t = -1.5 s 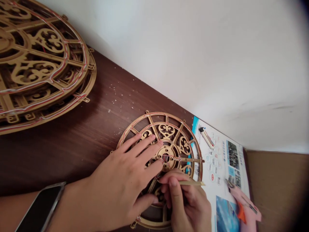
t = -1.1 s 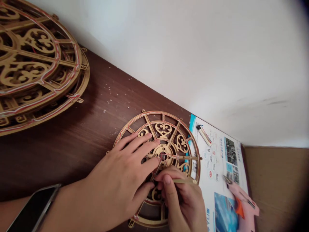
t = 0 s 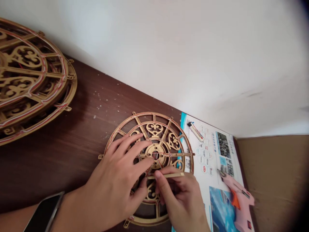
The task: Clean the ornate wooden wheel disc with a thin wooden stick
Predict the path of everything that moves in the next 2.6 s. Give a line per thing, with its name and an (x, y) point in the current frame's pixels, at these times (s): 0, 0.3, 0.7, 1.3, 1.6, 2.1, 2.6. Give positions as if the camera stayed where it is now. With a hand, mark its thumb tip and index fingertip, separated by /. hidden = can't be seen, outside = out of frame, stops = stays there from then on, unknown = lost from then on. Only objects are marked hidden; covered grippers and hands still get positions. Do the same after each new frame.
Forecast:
thin wooden stick: (167, 176) (166, 171) (169, 169) (178, 173) (170, 176) (165, 177) (165, 171)
left hand: (144, 173)/(156, 165) (142, 172)/(159, 161) (141, 171)/(158, 164) (144, 168)/(156, 173) (145, 173)/(155, 171) (146, 173)/(157, 172) (144, 170)/(159, 172)
right hand: (155, 170)/(154, 188) (158, 166)/(159, 191) (161, 163)/(162, 190) (173, 166)/(167, 181) (162, 171)/(158, 183) (156, 172)/(152, 180) (154, 166)/(158, 194)

